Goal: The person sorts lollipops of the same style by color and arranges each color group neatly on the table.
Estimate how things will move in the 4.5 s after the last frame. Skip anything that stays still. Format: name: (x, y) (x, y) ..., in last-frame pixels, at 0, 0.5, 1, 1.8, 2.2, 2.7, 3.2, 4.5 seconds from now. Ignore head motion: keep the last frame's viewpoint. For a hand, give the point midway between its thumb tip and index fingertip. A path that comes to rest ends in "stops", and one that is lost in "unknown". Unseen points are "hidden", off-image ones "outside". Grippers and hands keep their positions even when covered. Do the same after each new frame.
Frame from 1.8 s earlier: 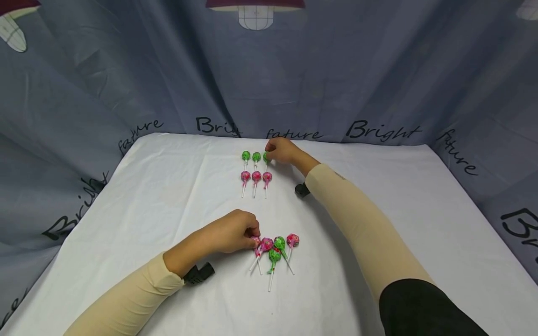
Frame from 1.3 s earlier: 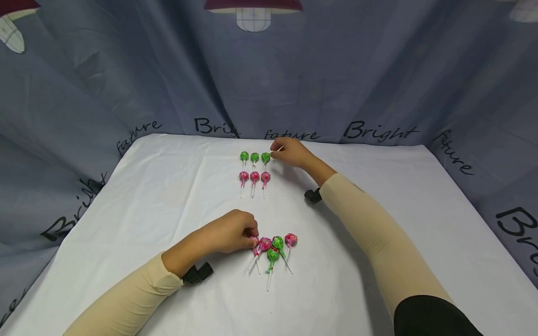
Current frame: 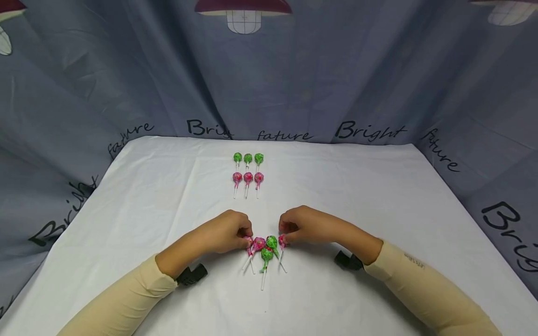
pink lollipop: (250, 246) (248, 247) (246, 227) (264, 177) (269, 175) (270, 178) stops
left hand: (255, 244) (254, 243) (253, 223) (274, 173) (278, 171) (280, 174) stops

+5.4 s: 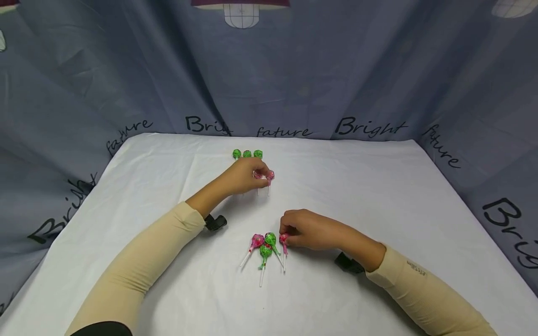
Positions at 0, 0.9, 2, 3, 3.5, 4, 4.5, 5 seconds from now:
pink lollipop: (284, 243) (284, 243) (286, 201) (281, 177) stops
left hand: (276, 180) (261, 241) stops
right hand: (290, 242) (290, 242) (291, 197) (286, 174) (285, 172) (285, 174) (285, 173) (287, 181)

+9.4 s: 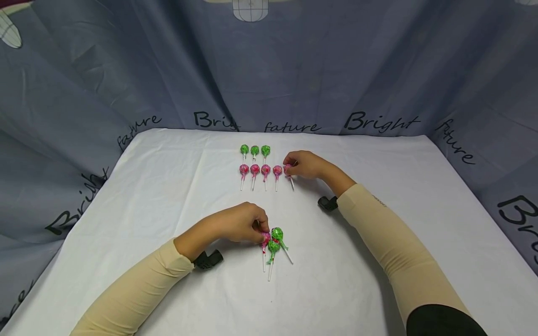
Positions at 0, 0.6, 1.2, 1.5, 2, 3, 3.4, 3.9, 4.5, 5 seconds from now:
green lollipop: (278, 235) (278, 235) (278, 235) (278, 235) (278, 235) (278, 235) (277, 236) (295, 241) stops
right hand: (292, 169) (293, 170) (294, 171) (295, 170) (294, 169) (285, 227) (284, 236) (299, 241) stops

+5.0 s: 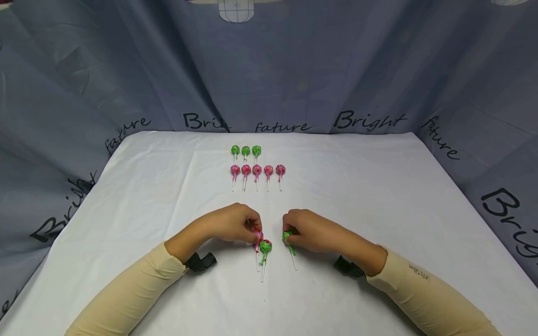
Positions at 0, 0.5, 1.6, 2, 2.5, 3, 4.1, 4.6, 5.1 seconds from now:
pink lollipop: (258, 240) (255, 204) (272, 149) (292, 161) (296, 169) (295, 174) stops
left hand: (263, 238) (263, 200) (282, 146) (301, 157) (305, 167) stops

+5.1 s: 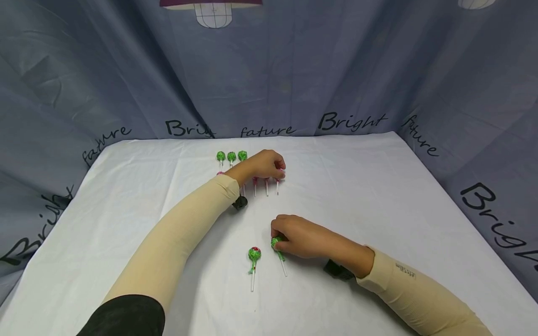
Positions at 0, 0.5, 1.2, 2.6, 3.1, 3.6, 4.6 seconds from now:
green lollipop: (277, 246) (277, 246) (277, 246) (276, 246) (276, 247) (276, 245) (259, 150)
left hand: (291, 174) (288, 173) (289, 172) (269, 222) (261, 256) stops
right hand: (283, 245) (283, 245) (283, 245) (282, 245) (283, 245) (282, 241) (263, 147)

